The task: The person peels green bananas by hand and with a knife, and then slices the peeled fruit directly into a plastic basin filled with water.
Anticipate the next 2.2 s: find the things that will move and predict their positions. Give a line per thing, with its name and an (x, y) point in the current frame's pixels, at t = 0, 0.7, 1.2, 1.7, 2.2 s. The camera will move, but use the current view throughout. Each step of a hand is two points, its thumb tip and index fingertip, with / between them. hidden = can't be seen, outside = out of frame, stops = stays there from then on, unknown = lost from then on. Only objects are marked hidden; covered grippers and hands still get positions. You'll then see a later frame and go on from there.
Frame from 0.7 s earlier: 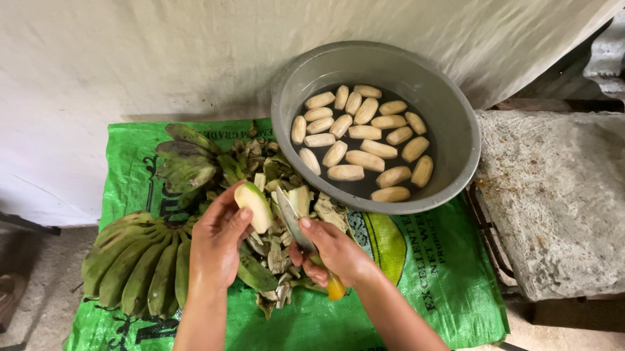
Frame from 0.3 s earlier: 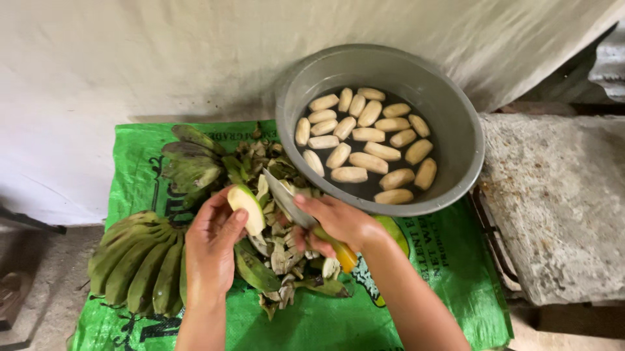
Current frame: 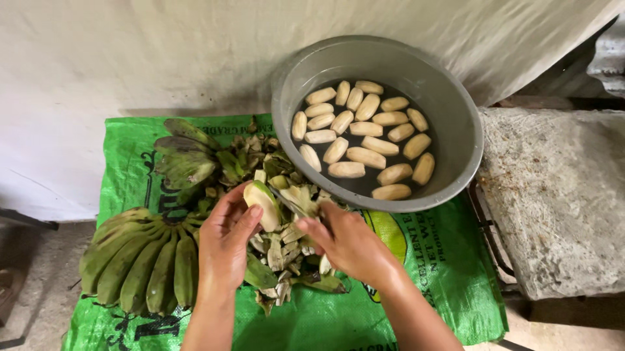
yellow-handled knife: (301, 214) (287, 213) (288, 217) (296, 212) (285, 211)
left hand: (255, 209)/(250, 186) (254, 209)/(246, 184) (269, 217)/(257, 192) (272, 215)/(264, 185) (262, 206)/(253, 181)
right hand: (299, 221)/(315, 227) (288, 221)/(288, 192) (278, 223)/(279, 174) (298, 210)/(287, 188) (284, 220)/(285, 181)

